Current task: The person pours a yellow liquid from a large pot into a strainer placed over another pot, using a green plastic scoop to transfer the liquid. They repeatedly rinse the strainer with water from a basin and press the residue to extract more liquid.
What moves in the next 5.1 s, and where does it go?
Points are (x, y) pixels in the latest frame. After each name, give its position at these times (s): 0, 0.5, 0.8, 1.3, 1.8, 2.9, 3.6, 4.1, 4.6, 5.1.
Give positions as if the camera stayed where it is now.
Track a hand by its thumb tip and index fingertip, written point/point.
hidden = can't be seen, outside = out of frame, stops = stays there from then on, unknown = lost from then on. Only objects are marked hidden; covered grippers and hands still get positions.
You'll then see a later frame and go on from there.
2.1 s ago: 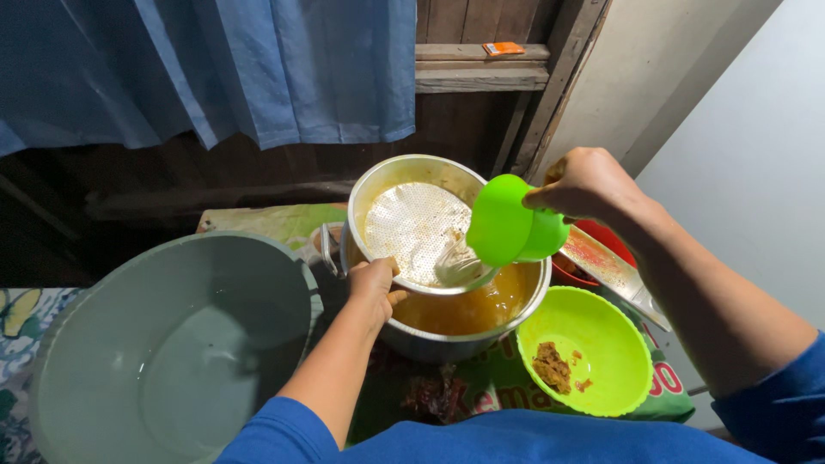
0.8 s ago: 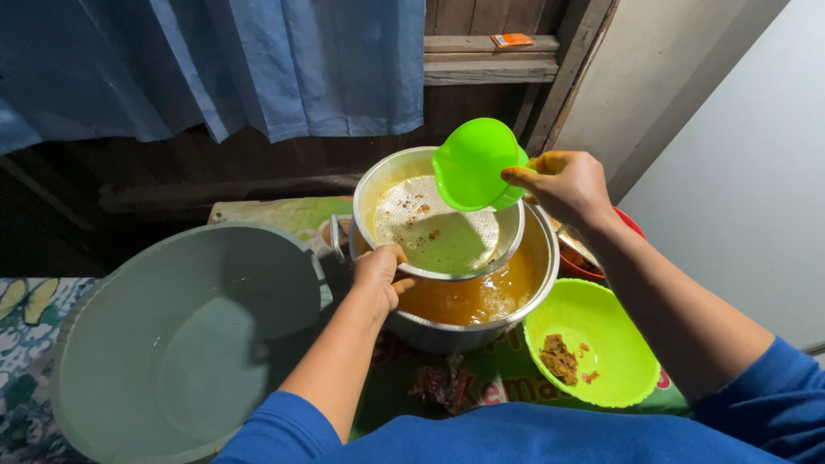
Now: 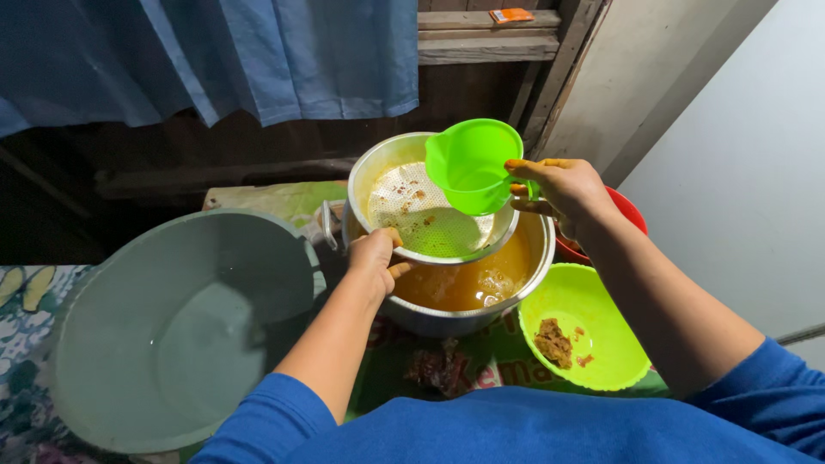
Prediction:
green plastic measuring cup: (474, 165) (476, 171) (476, 173) (482, 176) (564, 118) (719, 194) (688, 183) (539, 138) (302, 186) (220, 253)
round metal strainer: (433, 198) (434, 196) (434, 195) (435, 193) (494, 162) (617, 249) (602, 244) (612, 221) stops
large grey-green plastic basin: (187, 331) (187, 331) (187, 331) (187, 331) (187, 331) (187, 331) (187, 331) (187, 331) (187, 331) (203, 319)
left hand: (398, 239)/(398, 230) (400, 235)/(402, 229) (400, 234)/(401, 227) (404, 231)/(406, 224) (456, 201)/(454, 197) (600, 276)/(599, 265) (585, 272)/(581, 275) (483, 226)/(487, 226) (215, 252)/(211, 249) (96, 332)/(72, 333)
right hand: (515, 163)/(511, 172) (516, 169)/(511, 178) (515, 171)/(511, 179) (522, 174)/(518, 182) (619, 125)/(610, 131) (771, 207)/(758, 212) (737, 195)/(723, 200) (591, 147)/(578, 153) (362, 180)/(353, 187) (245, 253)/(263, 228)

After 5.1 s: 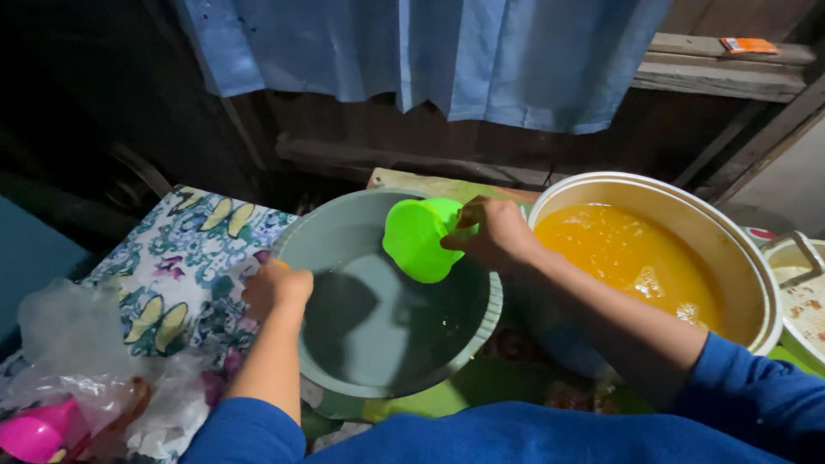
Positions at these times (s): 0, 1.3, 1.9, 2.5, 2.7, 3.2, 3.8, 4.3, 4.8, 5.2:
green plastic measuring cup: (423, 238) (435, 253) (412, 329) (415, 296) (417, 286) (436, 265) (678, 227) outside outside outside
round metal strainer: (802, 299) (802, 299) (802, 299) (802, 299) (802, 299) (802, 299) (802, 299) (802, 299) (822, 310) outside
large grey-green plastic basin: (387, 291) (403, 279) (410, 280) (385, 288) (383, 294) (389, 286) stops
left hand: (299, 277)/(280, 272) (325, 206)/(331, 175) (329, 201)/(334, 174) (298, 247)/(288, 221) (291, 270)/(282, 246) (302, 254)/(273, 238) (526, 188)/(521, 178) (795, 335)/(785, 334) (785, 342)/(749, 336) (800, 340)/(781, 334)
right hand: (446, 244)/(461, 224) (451, 265)/(444, 256) (448, 321)/(449, 321) (461, 294)/(462, 293) (465, 284)/(463, 283) (492, 265)/(485, 263) (751, 252)/(747, 250) outside outside outside

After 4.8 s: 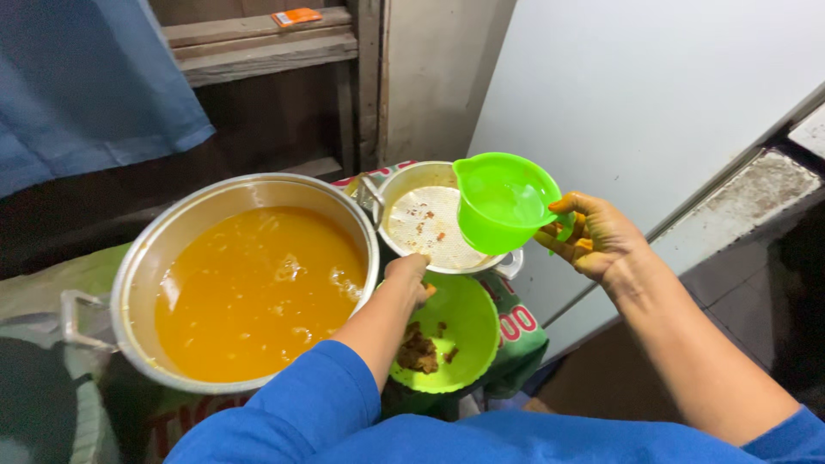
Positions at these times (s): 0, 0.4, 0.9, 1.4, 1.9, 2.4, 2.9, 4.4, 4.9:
green plastic measuring cup: (504, 201) (515, 199) (508, 154) (359, 148) (266, 216) (253, 244) (256, 213) (151, 237) (207, 206)
round metal strainer: (442, 217) (443, 217) (494, 183) (313, 177) (223, 245) (237, 261) (245, 264) (230, 241) (225, 236)
left hand: (430, 256)/(417, 261) (432, 252)/(426, 251) (440, 224)/(439, 216) (258, 230)/(258, 233) (178, 297)/(180, 287) (192, 308)/(197, 299) (201, 314)/(204, 305) (188, 299)/(203, 282) (188, 294)/(197, 279)
right hand: (554, 205)/(557, 204) (565, 202)/(569, 202) (564, 158)/(561, 160) (421, 141)/(422, 141) (312, 188)/(314, 191) (289, 205)/(290, 213) (278, 188)/(293, 193) (199, 286)/(208, 268) (253, 202)/(260, 207)

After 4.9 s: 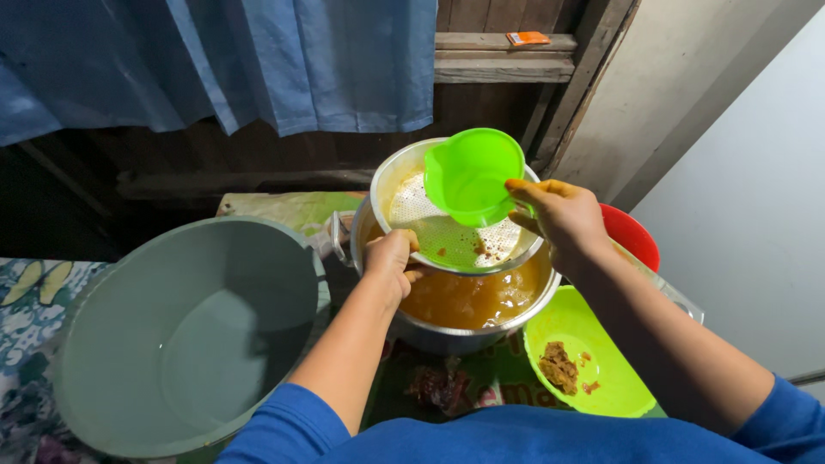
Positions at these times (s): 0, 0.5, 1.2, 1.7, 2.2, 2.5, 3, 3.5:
green plastic measuring cup: (474, 175) (485, 187) (515, 184) (543, 191) (630, 155) (694, 189) (683, 258) (652, 299)
round metal strainer: (456, 205) (463, 204) (486, 198) (508, 205) (578, 193) (665, 264) (647, 353) (615, 351)
left hand: (416, 239)/(419, 231) (420, 239)/(424, 231) (446, 235)/(446, 228) (467, 241)/(464, 237) (526, 237)/(521, 232) (595, 290)/(592, 283) (580, 362)/(579, 357) (558, 370)/(554, 362)
right hand: (515, 183)/(511, 189) (533, 194)/(528, 208) (568, 195)/(559, 204) (598, 202)/(586, 212) (696, 171)/(681, 182) (773, 201)/(750, 208) (752, 268)/(739, 273) (710, 299)/(704, 309)

